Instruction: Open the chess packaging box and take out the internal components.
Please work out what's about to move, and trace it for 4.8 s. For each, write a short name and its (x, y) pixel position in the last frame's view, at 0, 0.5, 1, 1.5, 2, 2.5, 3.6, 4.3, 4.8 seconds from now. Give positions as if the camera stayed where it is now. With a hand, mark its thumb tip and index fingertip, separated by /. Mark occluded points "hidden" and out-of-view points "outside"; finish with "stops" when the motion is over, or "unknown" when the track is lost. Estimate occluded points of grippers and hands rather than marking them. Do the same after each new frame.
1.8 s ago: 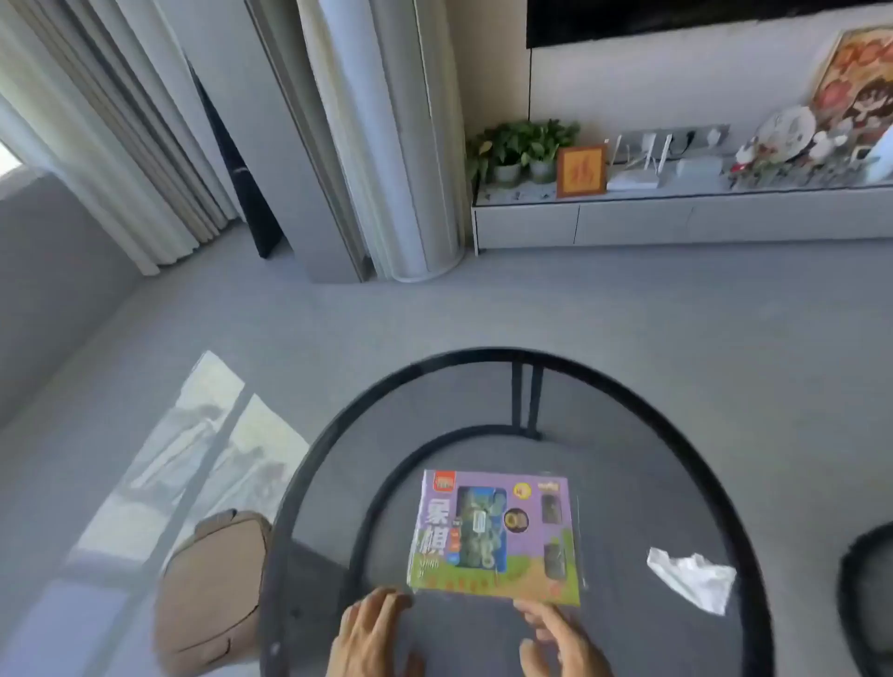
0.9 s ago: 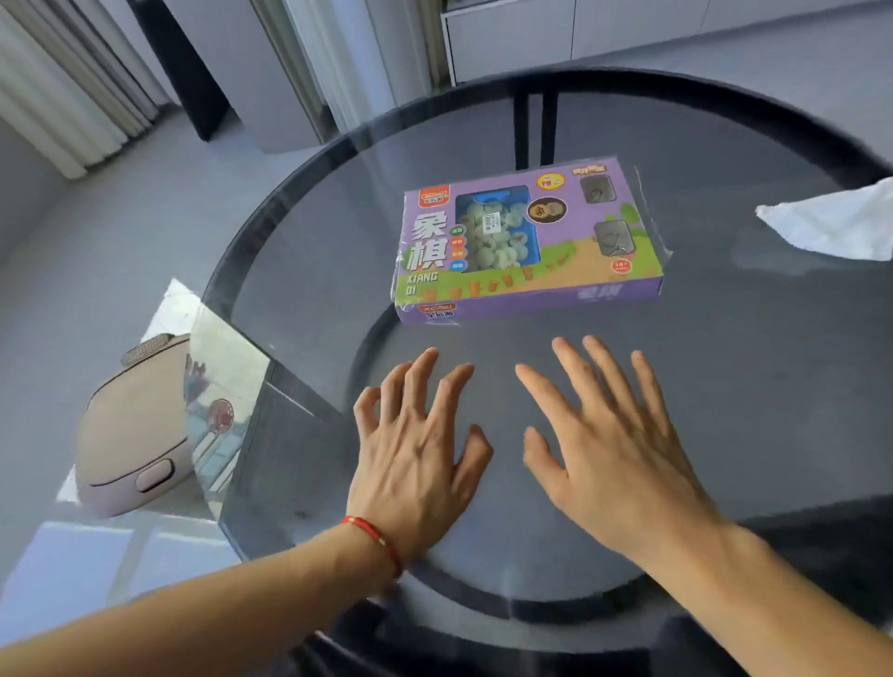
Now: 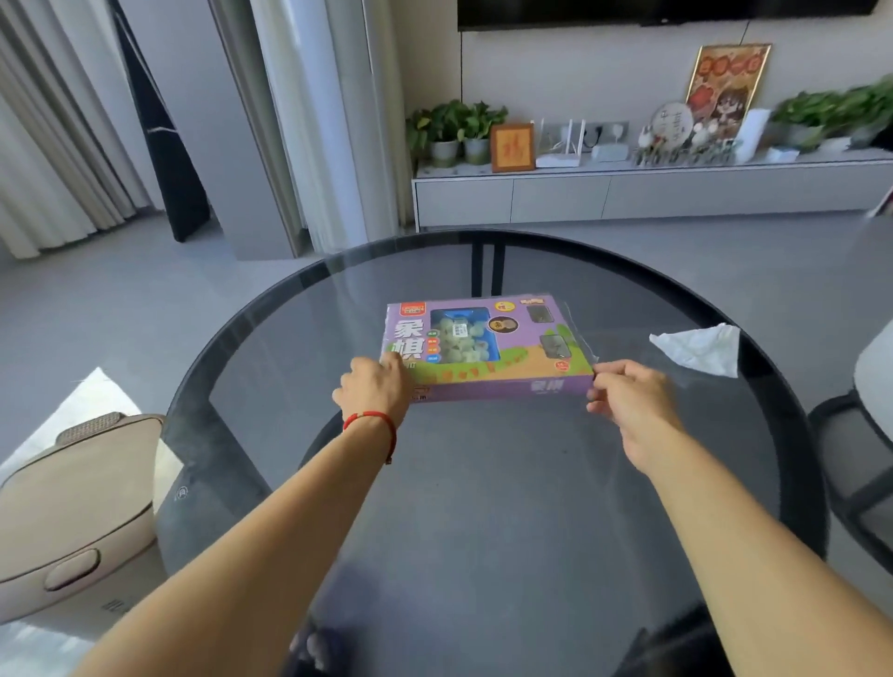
purple cardboard chess box: (484, 346) (464, 356) (504, 419) (518, 430) (518, 430) (518, 430) (439, 420) (428, 401) (438, 404)
clear plastic wrapper: (487, 346) (464, 356) (343, 327) (460, 196) (626, 182) (623, 273) stops
blue lidded case of chess pieces: (462, 336) (445, 343) (483, 413) (505, 416) (505, 416) hidden (414, 409) (405, 393) (409, 395)
small metal wire puzzle: (539, 314) (529, 320) (547, 347) (566, 353) (566, 353) hidden (519, 379) (507, 360) (505, 367)
looped metal wire puzzle: (555, 346) (542, 351) (589, 387) (607, 395) (607, 395) (607, 395) (526, 442) (514, 423) (513, 423)
left hand: (381, 357)/(377, 376) (359, 377)/(358, 374) (236, 312)/(241, 291) (428, 128)/(424, 106) (567, 204)/(564, 182) (580, 292)/(568, 285) (360, 394)/(339, 400) (357, 380)/(324, 366) (354, 380)/(330, 371)
right hand: (604, 391)/(588, 381) (553, 366)/(547, 373) (610, 400)/(590, 402) (659, 362)/(643, 349) (746, 358)/(734, 335) (739, 333)/(727, 314) (528, 427)/(560, 439) (523, 386)/(516, 396) (535, 381)/(542, 382)

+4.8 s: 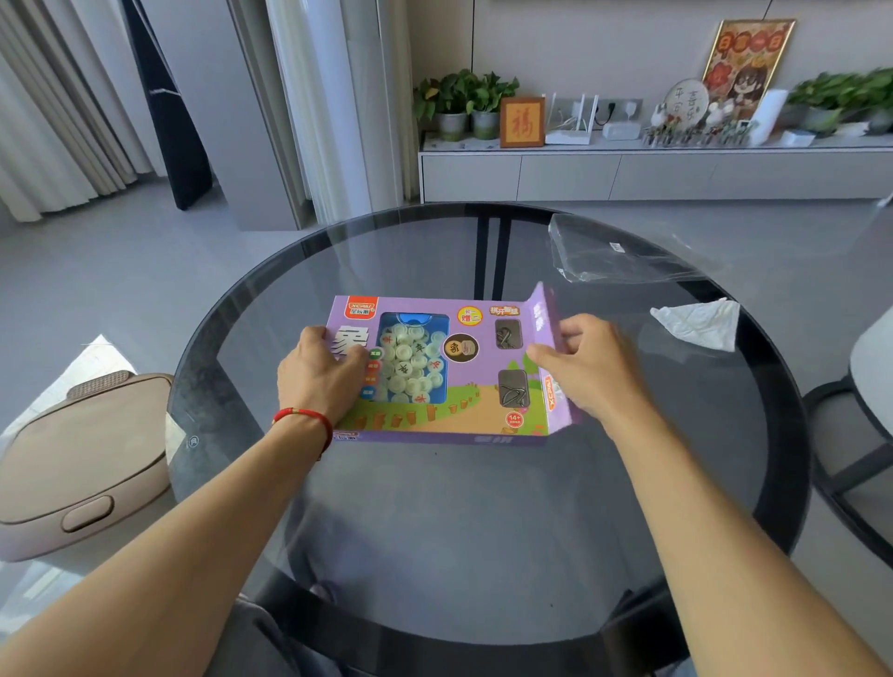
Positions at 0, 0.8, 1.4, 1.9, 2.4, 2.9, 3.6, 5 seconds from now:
purple cardboard chess box: (441, 367) (422, 373) (412, 372) (315, 367) (398, 213) (498, 210) (488, 215) (488, 215)
clear plastic insert tray: hidden hidden (562, 387) (550, 403) (540, 413) (540, 413) (540, 413) (428, 406)
blue lidded case of chess pieces: (413, 359) (402, 362) (483, 375) (535, 399) (526, 402) (526, 402) (526, 402) (563, 356)
small metal wire puzzle: (508, 334) (550, 347) (584, 358) (633, 381) (551, 422) (463, 467) stops
looped metal wire puzzle: (513, 388) (556, 409) (591, 425) (647, 446) (378, 473) stops
white chessboard paper with red grid: hidden hidden (549, 376) (590, 397) (584, 396) (584, 396) (584, 396) (592, 393)
left hand: (360, 341)/(337, 333) (353, 337)/(328, 322) (300, 336)/(298, 326) (192, 354)/(205, 350) (384, 258)/(381, 259) (505, 228)/(482, 235) (466, 347)/(470, 339) (372, 365)/(393, 347)
right hand: (537, 347)/(544, 349) (498, 358)/(520, 351) (552, 368)/(583, 358) (611, 396)/(650, 407) (591, 333)/(598, 321) (624, 303)/(621, 293) (563, 384)/(570, 344) (600, 335)/(593, 344)

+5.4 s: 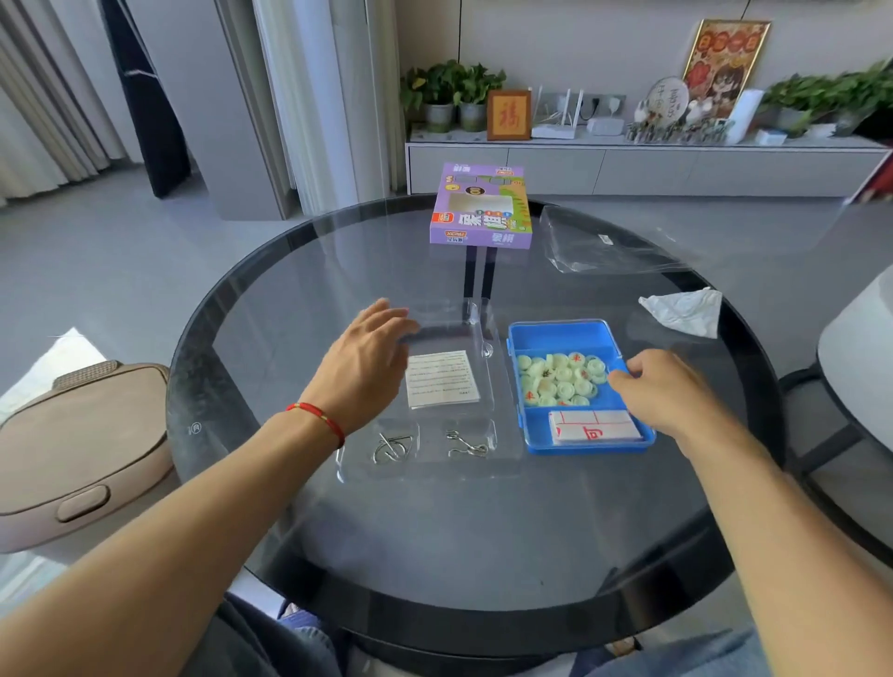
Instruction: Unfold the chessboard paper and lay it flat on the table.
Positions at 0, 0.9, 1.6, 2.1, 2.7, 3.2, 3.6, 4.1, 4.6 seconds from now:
clear plastic insert tray: (430, 394) (430, 394) (430, 394) (409, 399) (411, 400) (411, 387) (403, 392) (404, 397) (412, 389)
small white instruction slip: (441, 378) (560, 276) (597, 299) stops
small metal wire puzzle: (466, 445) (466, 445) (466, 445) (447, 450) (521, 293) (522, 259) stops
looped metal wire puzzle: (391, 448) (391, 448) (391, 448) (391, 448) (391, 448) (391, 448) (391, 448) (385, 451) (489, 272)
white chessboard paper with red grid: (594, 426) (592, 444) stops
left hand: (394, 346)/(409, 334) (538, 263)/(533, 262) (460, 316)/(478, 313) (381, 425)/(401, 418) (375, 354)/(392, 338) (356, 331)/(386, 321) (357, 342)/(385, 325) (354, 338)/(386, 332) (356, 335)/(383, 338)
right hand: (618, 373)/(632, 398) (665, 325)/(653, 333) (557, 352)/(548, 360) (439, 460)/(436, 431) (524, 292)/(518, 297) (533, 258)/(532, 251) (400, 444)/(387, 447) (371, 459)/(372, 451) (495, 266)/(486, 269)

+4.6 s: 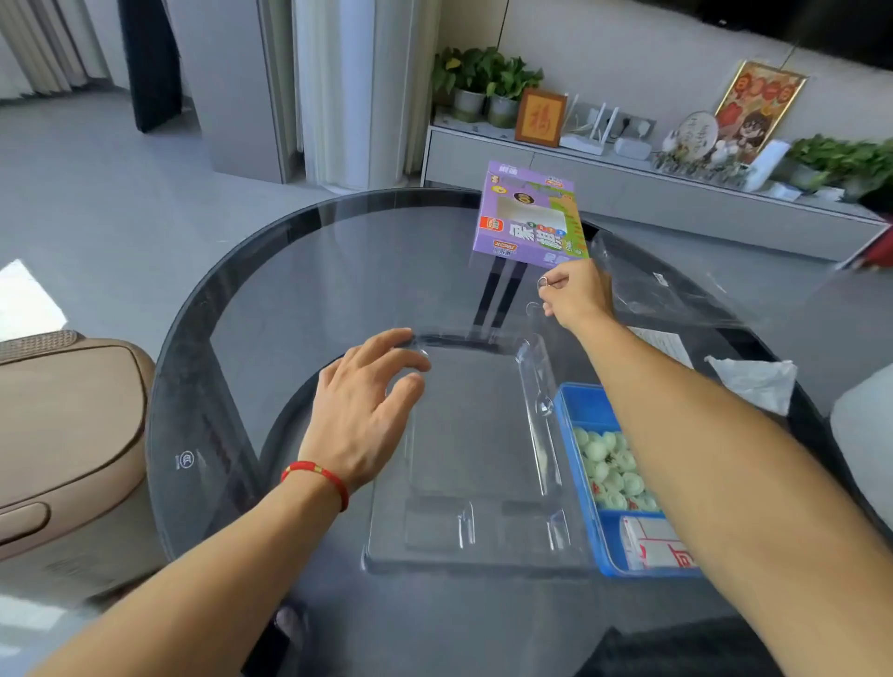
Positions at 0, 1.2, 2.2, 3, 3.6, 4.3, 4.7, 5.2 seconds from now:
clear plastic insert tray: (477, 449) (396, 374) (410, 198) (432, 209) stops
blue lidded case of chess pieces: (624, 477) (624, 477) (624, 477) (624, 477) (575, 458) (546, 449) (578, 449) (573, 425)
white chessboard paper with red grid: (661, 544) (661, 544) (661, 544) (661, 544) (592, 522) (556, 511) (579, 477) (550, 463)
left hand: (411, 368)/(434, 369) (323, 411)/(310, 398) (367, 192)/(358, 207) (425, 376)/(409, 357) (571, 497)/(585, 446) (559, 533)/(559, 421) (593, 457)/(564, 358) (414, 392)/(423, 378)
right hand: (548, 291)/(540, 294) (469, 328)/(483, 370) (449, 327)/(459, 308) (498, 347)/(502, 331) (641, 468)/(642, 486) (595, 435)/(589, 449) (624, 426)/(607, 436) (513, 499)/(523, 426)

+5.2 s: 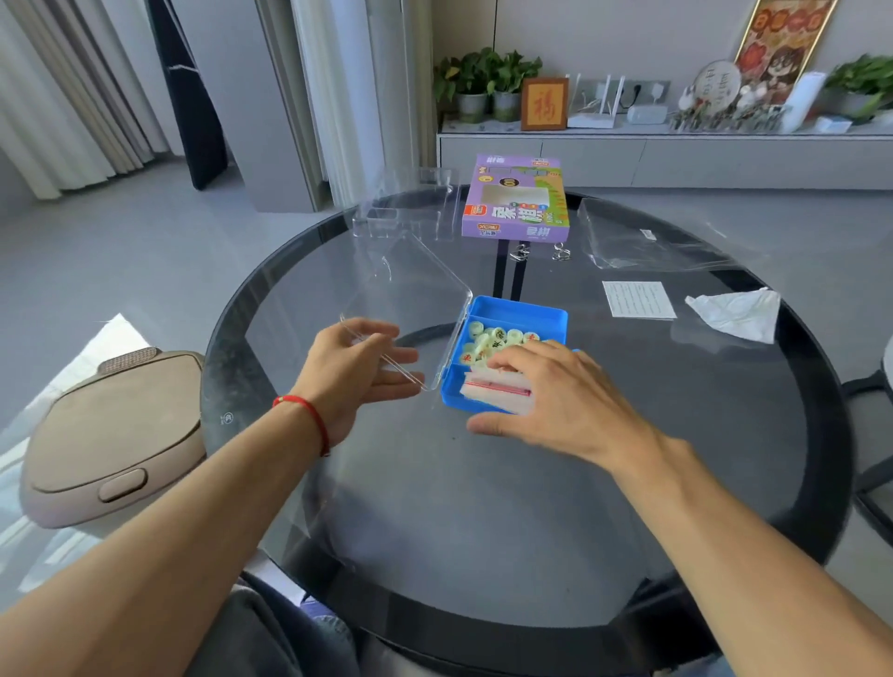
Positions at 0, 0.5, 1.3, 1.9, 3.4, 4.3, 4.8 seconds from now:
blue lidded case of chess pieces: (505, 352) (395, 295) (365, 298) stops
white chessboard paper with red grid: (498, 389) (541, 340) (517, 367) (455, 307) (535, 387) (515, 390) (505, 324)
left hand: (388, 347)/(398, 338) (299, 323)/(305, 329) (509, 364)/(500, 315) (416, 272)/(425, 272) (535, 334)/(518, 338) (444, 313)/(433, 322) (414, 282)/(416, 273)
right hand: (468, 420)/(488, 369) (549, 335)/(545, 349) (511, 324)/(544, 364) (535, 318)/(527, 330) (509, 341)/(510, 353) (579, 334)/(591, 348) (673, 252)/(621, 271)

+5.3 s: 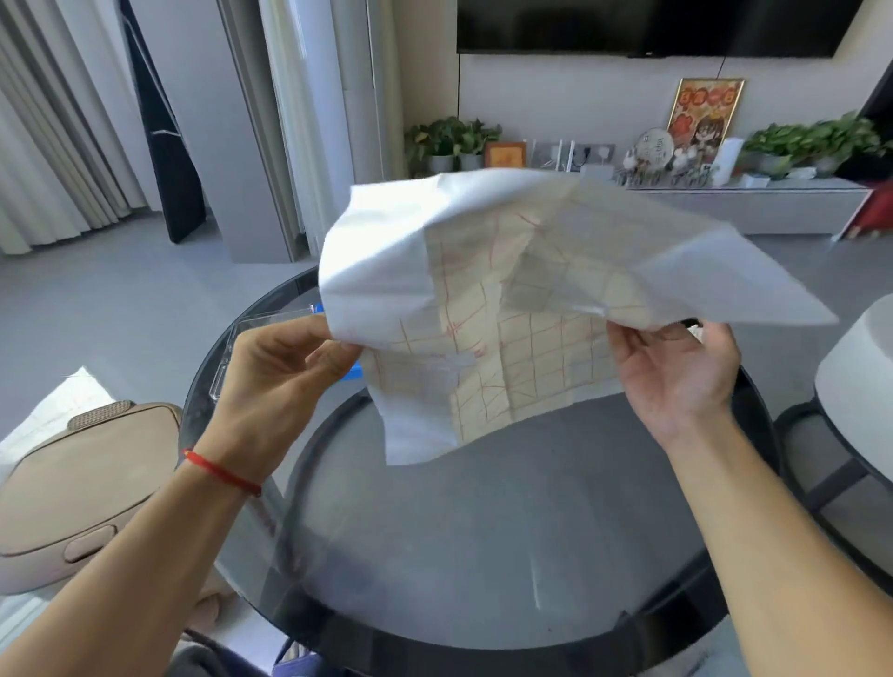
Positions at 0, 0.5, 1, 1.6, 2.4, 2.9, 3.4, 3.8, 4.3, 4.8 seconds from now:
white chessboard paper with red grid: (523, 307) (507, 460) (508, 457) (501, 463) (486, 426) (488, 419) stops
left hand: (357, 344)/(378, 326) (390, 462)/(405, 469) (460, 451)/(468, 406) (475, 456)/(452, 418) (327, 393)/(302, 366) (324, 406)/(296, 369) (331, 409)/(301, 368) (323, 411)/(301, 371) (314, 408)/(300, 369) (295, 402)/(279, 377)
right hand: (683, 293)/(647, 288) (592, 442)/(602, 458) (549, 434)/(549, 392) (578, 356)/(589, 351) (487, 409)/(481, 362) (481, 374)/(488, 340) (542, 352)/(553, 327) (415, 426)/(412, 380) (415, 421)/(421, 371) (352, 363)/(349, 351)

